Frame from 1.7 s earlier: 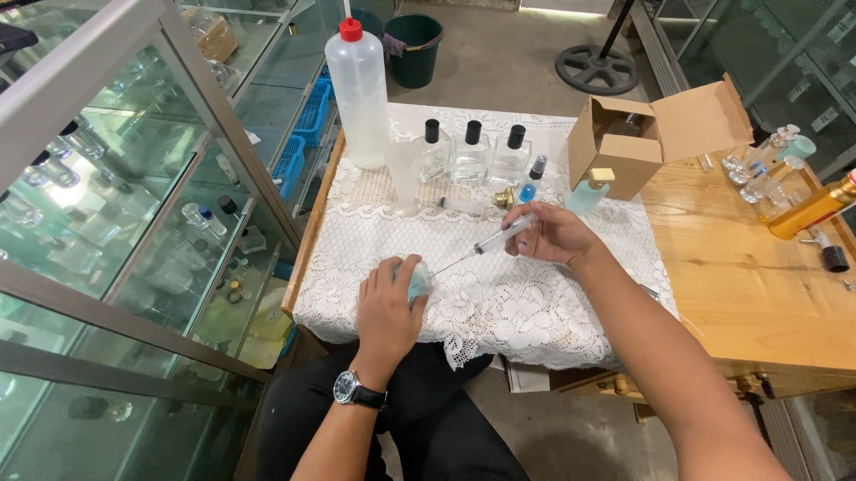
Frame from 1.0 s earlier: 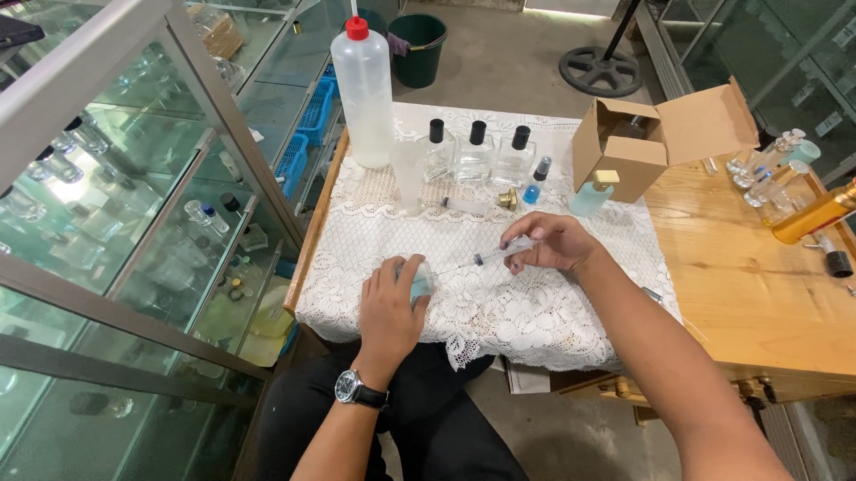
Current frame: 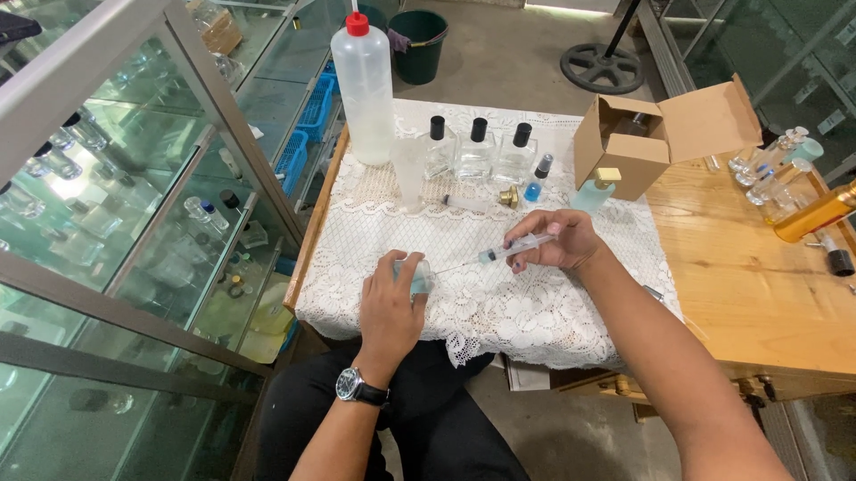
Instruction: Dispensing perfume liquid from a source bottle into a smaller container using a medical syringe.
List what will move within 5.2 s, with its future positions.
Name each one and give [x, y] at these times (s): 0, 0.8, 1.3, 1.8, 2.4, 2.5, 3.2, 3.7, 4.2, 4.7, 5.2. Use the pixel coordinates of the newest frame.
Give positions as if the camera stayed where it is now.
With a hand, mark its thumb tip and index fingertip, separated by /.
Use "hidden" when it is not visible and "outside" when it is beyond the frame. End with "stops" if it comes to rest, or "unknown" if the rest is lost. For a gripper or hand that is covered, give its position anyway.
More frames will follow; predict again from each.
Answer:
clear plastic syringe with long needle: [514, 247] [513, 236] [508, 242] [511, 222] [498, 237] [497, 244] [498, 255] [501, 254] [492, 240] [496, 223] [489, 223]
right hand: [559, 232]/[505, 237] [553, 197]/[514, 226] [536, 212]/[516, 233] [537, 194]/[513, 202] [531, 209]/[496, 220] [529, 218]/[495, 225] [541, 240]/[493, 245] [551, 243]/[495, 246] [531, 212]/[484, 228] [541, 183]/[484, 223] [527, 184]/[477, 218]

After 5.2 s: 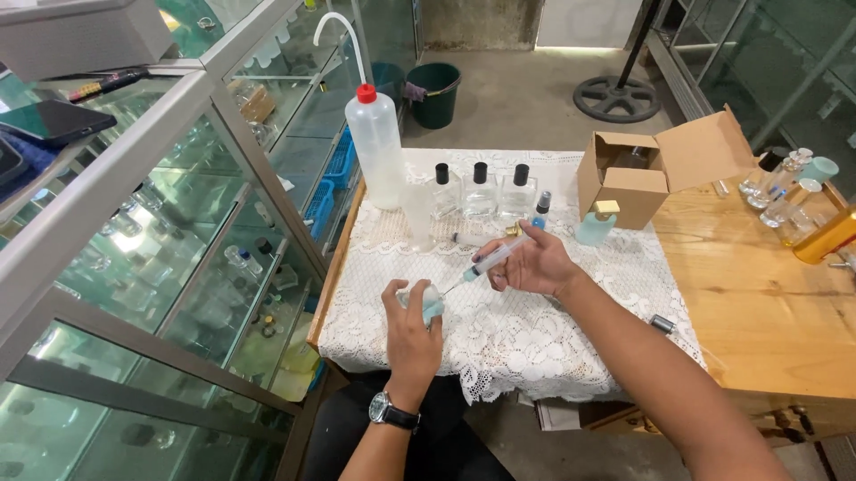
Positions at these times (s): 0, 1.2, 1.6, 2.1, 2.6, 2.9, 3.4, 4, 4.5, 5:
clear plastic syringe with long needle: [492, 259] [497, 261] [497, 261] [497, 262] [501, 260] [499, 263] [495, 261] [508, 260] [517, 255] [524, 252]
right hand: [525, 221]/[481, 254] [529, 223]/[485, 257] [527, 223]/[493, 254] [524, 224]/[499, 255] [524, 224]/[508, 252] [524, 225]/[508, 251] [521, 253]/[499, 248] [548, 233]/[507, 247] [566, 226]/[509, 249] [581, 220]/[517, 244]

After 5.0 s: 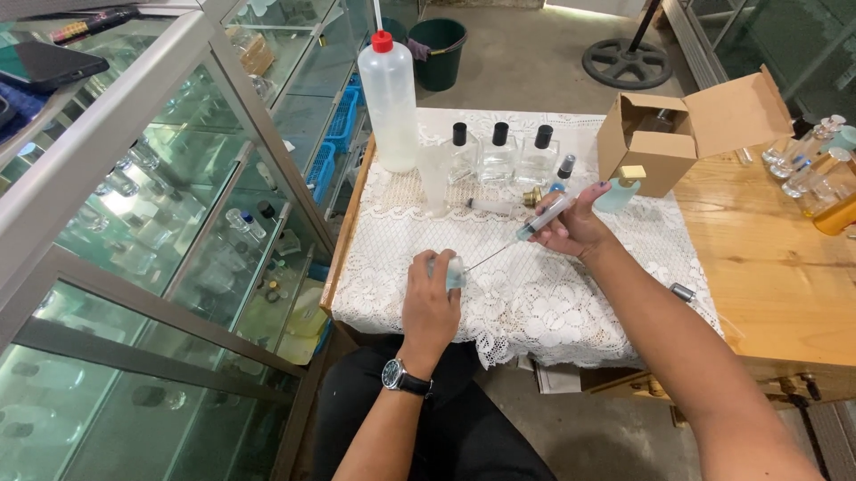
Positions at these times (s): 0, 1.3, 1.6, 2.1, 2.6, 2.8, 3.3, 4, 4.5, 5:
clear plastic syringe with long needle: [544, 218] [527, 218] [526, 221] [524, 221] [594, 199] [573, 250] [525, 379] [584, 392] [631, 447] [596, 461]
small uncapped glass bottle of blue perfume: [452, 274] [451, 274] [451, 274] [451, 273] [440, 269] [441, 267] [431, 253] [444, 302] stops
left hand: [454, 281]/[454, 255] [454, 282]/[452, 254] [453, 283]/[452, 254] [458, 280]/[451, 252] [464, 270]/[435, 249] [464, 267]/[434, 249] [434, 258]/[426, 238] [596, 344]/[590, 365] [659, 380]/[646, 399] [633, 389]/[643, 411]
right hand: [606, 185]/[538, 209] [564, 173]/[519, 212] [559, 178]/[522, 209] [552, 182]/[525, 204] [649, 213]/[602, 197] [572, 294]/[563, 255] [525, 424]/[510, 390] [588, 428]/[595, 410] outside outside

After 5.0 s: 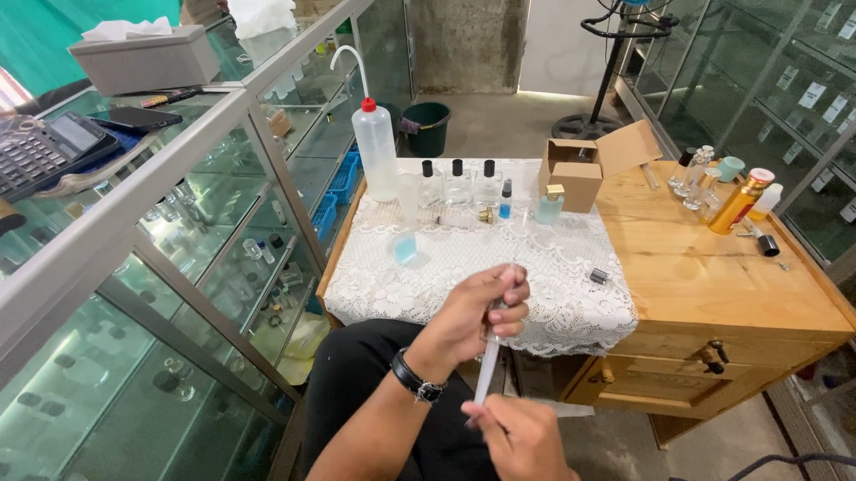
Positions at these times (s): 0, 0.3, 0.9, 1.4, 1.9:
left hand: [515, 276]/[519, 285] [523, 291]/[519, 306] [508, 290]/[508, 310] [509, 286]/[501, 305] [495, 272]/[494, 292]
right hand: [467, 411]/[479, 430] [486, 383]/[500, 413] [503, 380]/[506, 404] [470, 398]/[508, 425] [492, 354]/[499, 382]

